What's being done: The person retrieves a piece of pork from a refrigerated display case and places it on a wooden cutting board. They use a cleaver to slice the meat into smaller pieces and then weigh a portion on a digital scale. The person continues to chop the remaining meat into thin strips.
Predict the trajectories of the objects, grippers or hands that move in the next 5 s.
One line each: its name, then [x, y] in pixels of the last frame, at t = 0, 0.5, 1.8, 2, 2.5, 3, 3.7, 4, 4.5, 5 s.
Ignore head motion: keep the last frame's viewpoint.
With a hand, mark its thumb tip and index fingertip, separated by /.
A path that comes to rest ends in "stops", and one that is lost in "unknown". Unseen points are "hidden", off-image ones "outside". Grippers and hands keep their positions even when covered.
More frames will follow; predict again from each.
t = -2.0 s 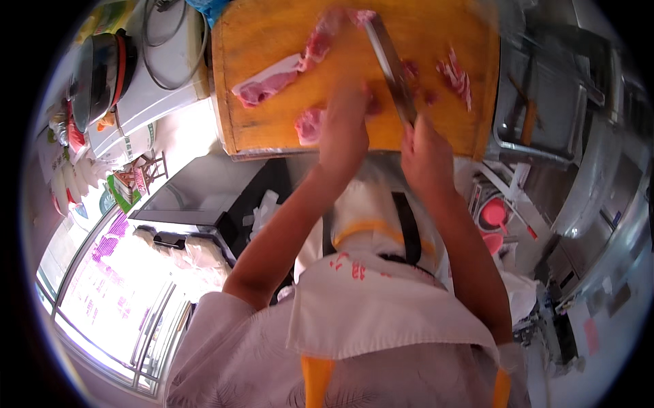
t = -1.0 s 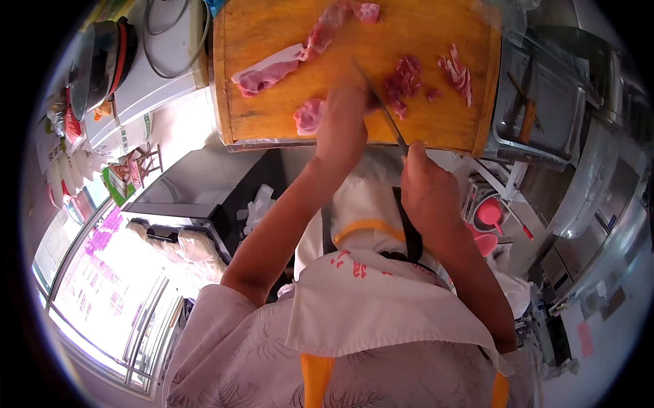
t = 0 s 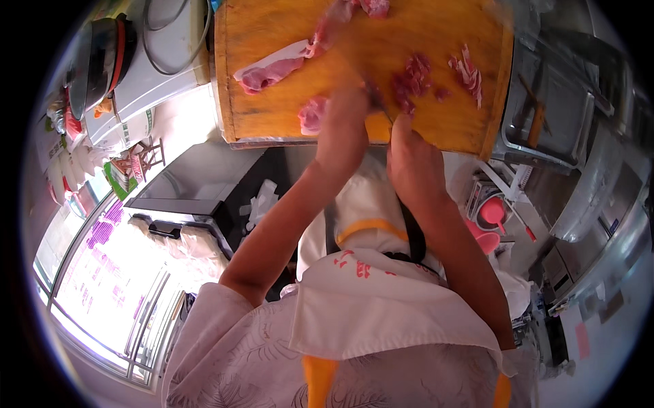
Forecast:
steel cleaver: [376, 98] [431, 78] [387, 104] [380, 93] [386, 107] [369, 88] [385, 111] [382, 105] [377, 97] [354, 69]
left hand: [361, 111]/[377, 96] [365, 106]/[377, 86] [363, 111]/[379, 94] [365, 112]/[380, 93] [364, 110]/[372, 96] [357, 112]/[366, 94] [367, 120]/[369, 100] stops
right hand: [397, 143]/[401, 130] [439, 137]/[449, 137] [422, 171]/[424, 150] [407, 140]/[412, 126] [421, 173]/[425, 151] [406, 141]/[407, 116] [407, 176]/[416, 155] [408, 168]/[412, 147] [408, 161]/[415, 142] [391, 114]/[390, 97]

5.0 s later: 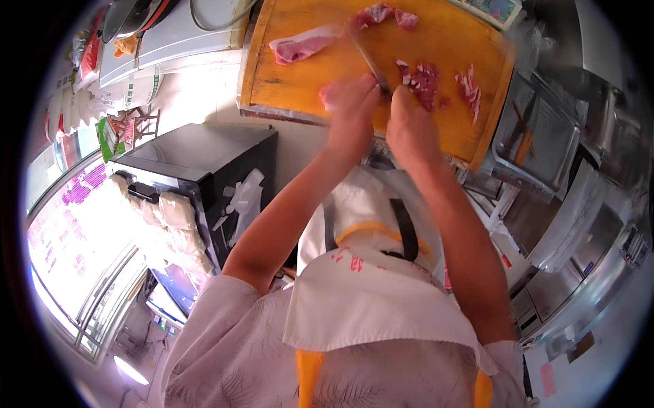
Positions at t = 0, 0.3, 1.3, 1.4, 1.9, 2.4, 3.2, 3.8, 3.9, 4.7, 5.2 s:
steel cleaver: [374, 67] [400, 80] [393, 80] [388, 101] [378, 81] [388, 100] [385, 98] [380, 79] [378, 99] [380, 102] [378, 83]
left hand: [372, 109]/[379, 94] [367, 103]/[376, 87] [366, 109]/[374, 93] [370, 109]/[376, 93] [372, 111]/[377, 95] [372, 108]/[376, 96] [369, 108]/[376, 95] [363, 111]/[370, 94] [363, 111]/[372, 94] [363, 109]/[371, 94] [358, 109]/[366, 89]
right hand: [396, 113]/[399, 97] [419, 137]/[426, 122] [416, 138]/[422, 123] [411, 158]/[416, 144] [401, 126]/[402, 110] [413, 159]/[418, 141] [406, 155]/[412, 141] [404, 141]/[408, 122] [403, 153]/[407, 136] [408, 162]/[412, 142] [402, 135]/[406, 117]

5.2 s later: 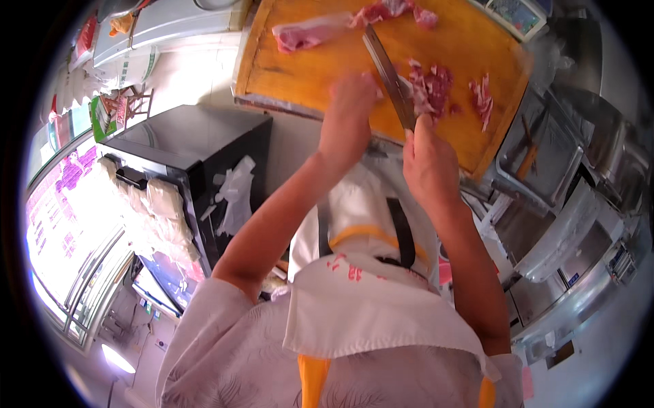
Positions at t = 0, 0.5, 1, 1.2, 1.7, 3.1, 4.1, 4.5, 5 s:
steel cleaver: [390, 79] [374, 78] [386, 88] [386, 101] [392, 79] [376, 70] [370, 98] [367, 102] [393, 70]
left hand: [365, 104]/[377, 85] [360, 110]/[373, 92] [363, 112]/[373, 93] [361, 108]/[373, 91] [357, 110]/[366, 93] [352, 102]/[362, 87] [349, 112]/[365, 93] [346, 113]/[363, 94] [341, 110]/[355, 92]
right hand: [410, 137]/[417, 119] [398, 138]/[405, 115] [407, 150]/[415, 135] [409, 165]/[414, 149] [410, 141]/[418, 125] [390, 127]/[396, 120] [389, 163]/[397, 149] [388, 165]/[396, 146] [401, 127]/[410, 118]

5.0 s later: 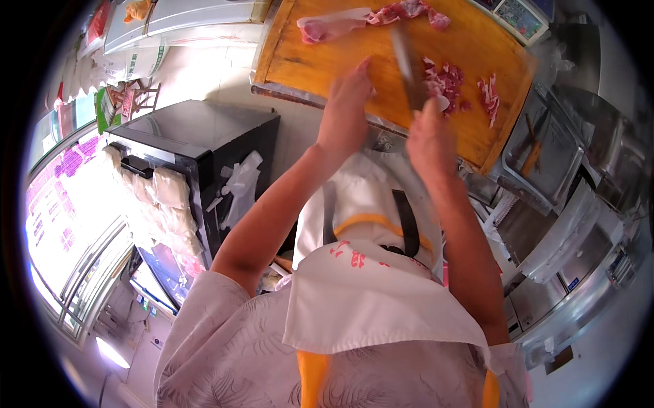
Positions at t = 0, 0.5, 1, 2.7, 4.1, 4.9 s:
steel cleaver: [408, 67] [395, 87] [386, 92] [412, 96] [402, 104] [401, 107]
small chunk of raw pork: [365, 73] [370, 74] [366, 76] [369, 69] [382, 83] [381, 83]
left hand: [357, 103]/[372, 86] [369, 102]/[383, 91] [369, 108]/[379, 90] [363, 78]/[370, 70] [377, 103]/[395, 87] [372, 100]/[392, 88]
right hand: [415, 121]/[423, 112] [421, 140]/[426, 125] [407, 148]/[414, 138] [427, 144]/[439, 148] [405, 170]/[415, 160] [406, 167]/[415, 155]

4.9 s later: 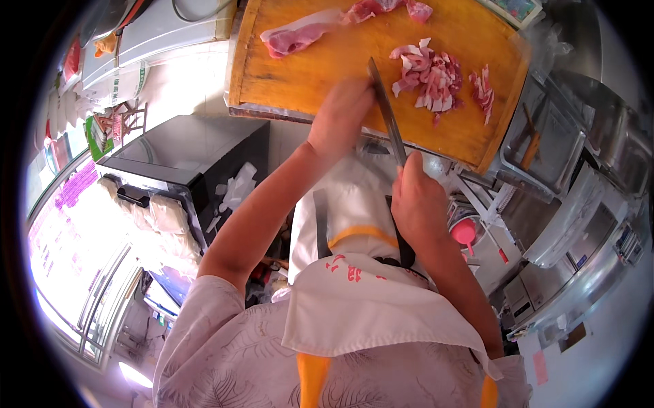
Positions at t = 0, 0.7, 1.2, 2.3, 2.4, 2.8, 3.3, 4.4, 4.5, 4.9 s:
steel cleaver: [387, 112] [379, 107] [375, 103] [377, 104] [378, 105] [374, 106] [380, 109] [370, 71] [373, 83] [365, 96]
left hand: [355, 108]/[375, 93] [350, 110]/[370, 95] [344, 105]/[362, 91] [362, 116]/[376, 103] [358, 119]/[375, 104] [359, 120]/[371, 107] [354, 122]/[368, 100] [347, 116]/[363, 97] stops
right hand: [398, 177]/[407, 163] [389, 172]/[398, 157] [390, 168]/[399, 148] [402, 166]/[409, 149] [406, 170]/[411, 149] [407, 161]/[409, 146] [415, 172]/[417, 157] [398, 133]/[401, 116] [402, 141]/[407, 126] [394, 148]/[397, 130]

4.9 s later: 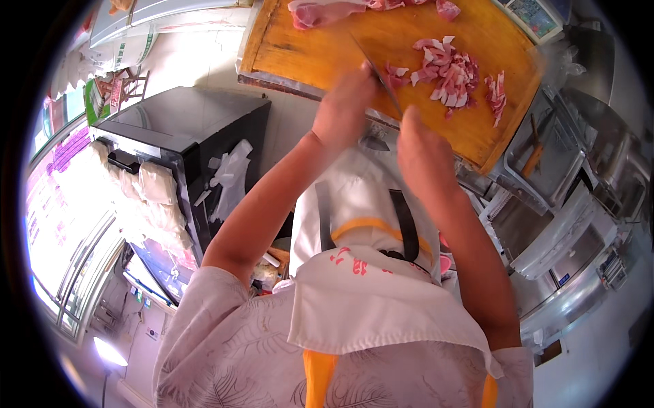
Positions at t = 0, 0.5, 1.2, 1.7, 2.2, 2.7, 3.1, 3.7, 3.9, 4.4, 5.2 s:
steel cleaver: [381, 81] [389, 54] [379, 74] [376, 70] [393, 59] [372, 79] [375, 77] [382, 77] [384, 80] [384, 77] [389, 84]
small chunk of raw pork: [367, 73] [369, 72] [362, 67] [361, 64] [358, 67] [346, 71] [352, 66] [359, 64] [362, 64] [363, 63] hidden
left hand: [359, 98]/[375, 80] [362, 88]/[376, 77] [357, 88]/[369, 77] [354, 78]/[367, 67] [353, 86]/[361, 77] [339, 86]/[342, 79] [348, 84]/[358, 71] [351, 86]/[366, 68] [354, 87]/[370, 69] [360, 77]/[373, 68] [355, 70]/[369, 59]
right hand: [404, 135]/[409, 118] [407, 109]/[414, 97] [401, 132]/[408, 106] [397, 126]/[404, 101] [406, 113]/[415, 105] [391, 132]/[401, 129] [396, 132]/[407, 129] [397, 140]/[408, 132] [397, 144]/[410, 127] [396, 141]/[410, 127] [402, 133]/[412, 129]

